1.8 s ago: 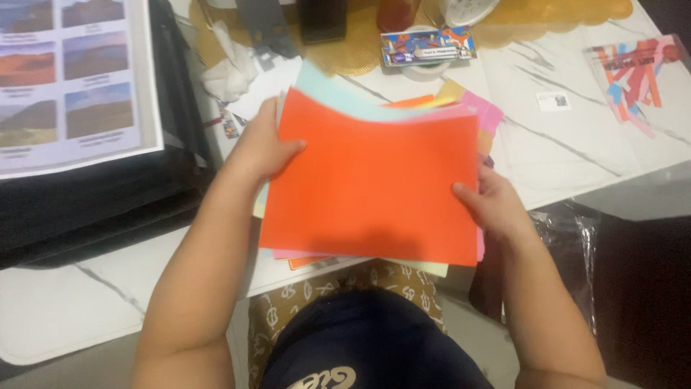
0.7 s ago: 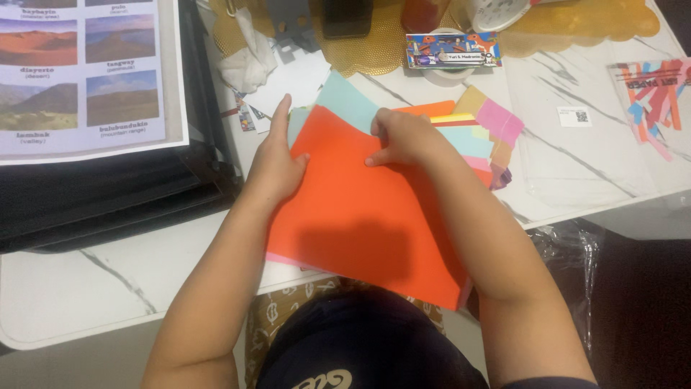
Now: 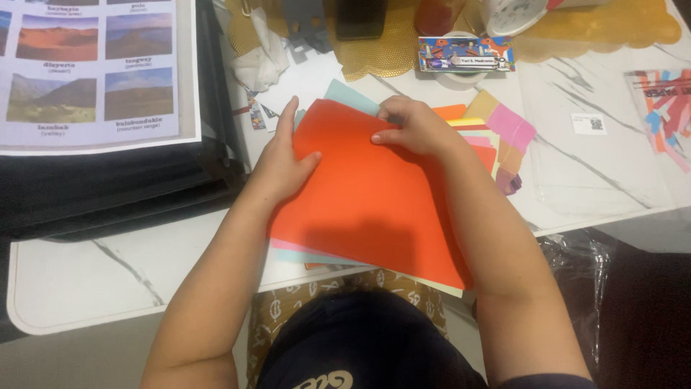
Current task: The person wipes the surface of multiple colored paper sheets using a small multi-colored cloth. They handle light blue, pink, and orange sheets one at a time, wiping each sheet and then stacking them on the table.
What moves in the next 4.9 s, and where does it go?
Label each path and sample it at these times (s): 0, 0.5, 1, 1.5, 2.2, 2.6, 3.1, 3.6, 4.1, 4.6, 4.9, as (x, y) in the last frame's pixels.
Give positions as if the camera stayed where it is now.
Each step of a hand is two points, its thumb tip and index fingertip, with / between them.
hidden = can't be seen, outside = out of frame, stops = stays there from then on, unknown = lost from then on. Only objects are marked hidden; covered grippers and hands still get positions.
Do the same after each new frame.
stack of colored paper with red-orange top sheet: (365, 194) (367, 200) (421, 71) (437, 56) (419, 108) (431, 87) (460, 59) (476, 77) (483, 76) (470, 95) (460, 88)
left hand: (318, 157)/(293, 99) (323, 156)/(310, 90) (353, 110)/(333, 55) (342, 89)/(322, 56) (355, 88)/(303, 37) (356, 88)/(320, 51) (372, 102)/(314, 11) (386, 73)/outside (394, 77)/outside (376, 71)/outside (370, 76)/(358, 39)
right hand: (378, 141)/(387, 125) (372, 146)/(374, 128) (546, 27)/(550, 6) (506, 69)/(521, 46) (495, 92)/(520, 59) (507, 102)/(532, 72) (517, 105)/(553, 51) (575, 99)/(613, 30) (563, 96)/(638, 19) (690, 13)/outside outside

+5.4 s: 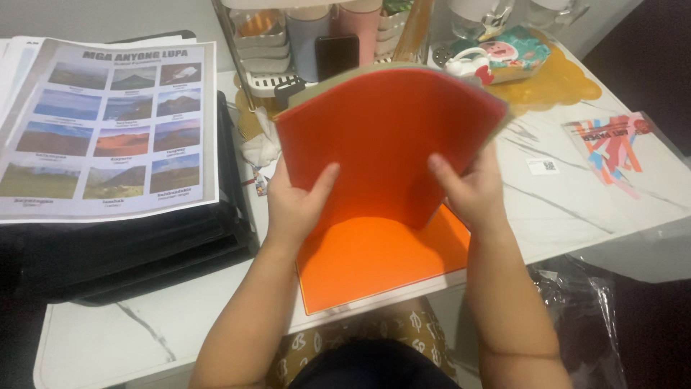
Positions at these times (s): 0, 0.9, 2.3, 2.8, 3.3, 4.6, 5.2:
stack of colored paper with red-orange top sheet: (383, 146) (377, 173) (380, 136) (369, 146) (368, 135) (383, 203) (345, 149)
left hand: (334, 169)/(314, 143) (303, 118)/(291, 118) (315, 137)/(306, 123) (317, 170)/(293, 143) (311, 184)/(302, 171) (315, 198)/(296, 173) (294, 166)/(288, 158)
right hand: (437, 163)/(460, 120) (468, 137)/(526, 98) (428, 162)/(429, 143) (406, 180)/(414, 156) (413, 185)/(432, 162) (404, 181)/(407, 157) (413, 179)/(421, 151)

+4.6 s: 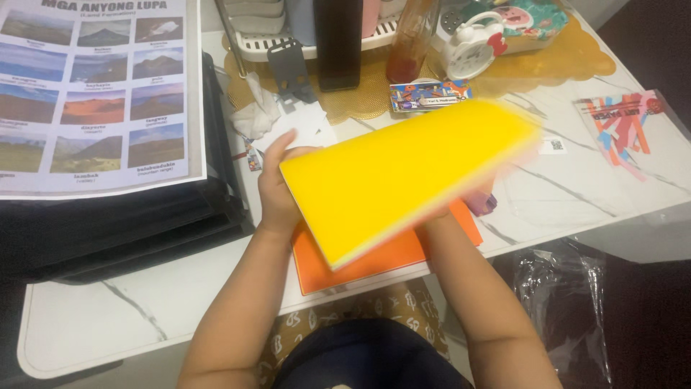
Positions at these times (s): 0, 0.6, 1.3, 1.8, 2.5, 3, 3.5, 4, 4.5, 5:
stack of colored paper with red-orange top sheet: (394, 173) (354, 108) (387, 116) (393, 132) (524, 133) (601, 120) (573, 133) (558, 140) stops
orange paper sheet: (383, 251) (383, 251) (383, 251) (383, 251) (383, 251) (383, 251) (383, 251) (383, 251) (404, 179) (369, 181)
small multi-colored checked cloth: (482, 199) (482, 199) (482, 199) (482, 199) (482, 199) (482, 199) (482, 199) (493, 147) (502, 123) (429, 139)
left hand: (318, 167)/(296, 136) (294, 129)/(286, 118) (326, 174)/(322, 162) (354, 187)/(354, 168) (433, 156)/(422, 125) (349, 178)/(348, 148) (334, 211)/(320, 171) (334, 226)/(311, 179) (334, 225)/(336, 182) (330, 208)/(344, 184)
right hand: (420, 148)/(424, 120) (432, 147)/(445, 114) (420, 169)/(424, 147) (563, 218)/(480, 170) (544, 226)/(545, 209) (601, 183)/(606, 172) (601, 179)/(589, 178) (453, 187)/(474, 155) (504, 147)/(509, 131) (443, 167)/(447, 151)

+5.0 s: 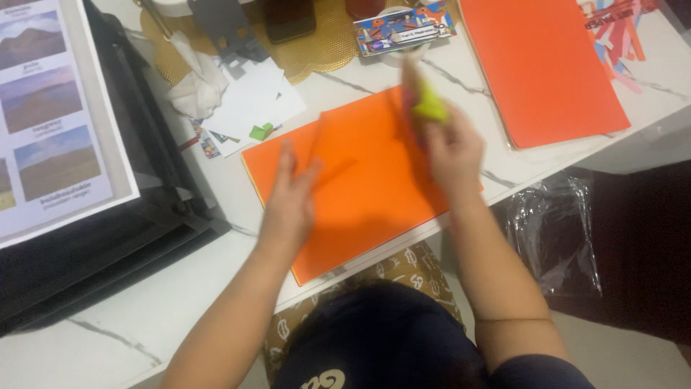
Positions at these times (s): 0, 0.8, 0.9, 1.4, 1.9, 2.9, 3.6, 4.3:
orange paper sheet: (362, 182) (365, 187) (365, 186) (363, 177) (296, 85) (383, 144) (359, 167) (349, 191)
small multi-colored checked cloth: (423, 97) (441, 104) (407, 104) (420, 144) (400, 167) (442, 222) (526, 98) (371, 161)
left hand: (304, 186)/(317, 156) (291, 189)/(289, 161) (294, 192)/(287, 159) (288, 187)/(282, 149) (250, 174)/(208, 144) (296, 163)/(279, 121) (274, 181)/(262, 146) (320, 201)/(286, 159)
right hand: (430, 121)/(432, 102) (435, 125)/(435, 107) (408, 132)/(404, 116) (431, 179)/(418, 160) (400, 213)/(401, 180) (491, 115)/(483, 117) (526, 139)/(538, 116) (378, 188)/(389, 144)

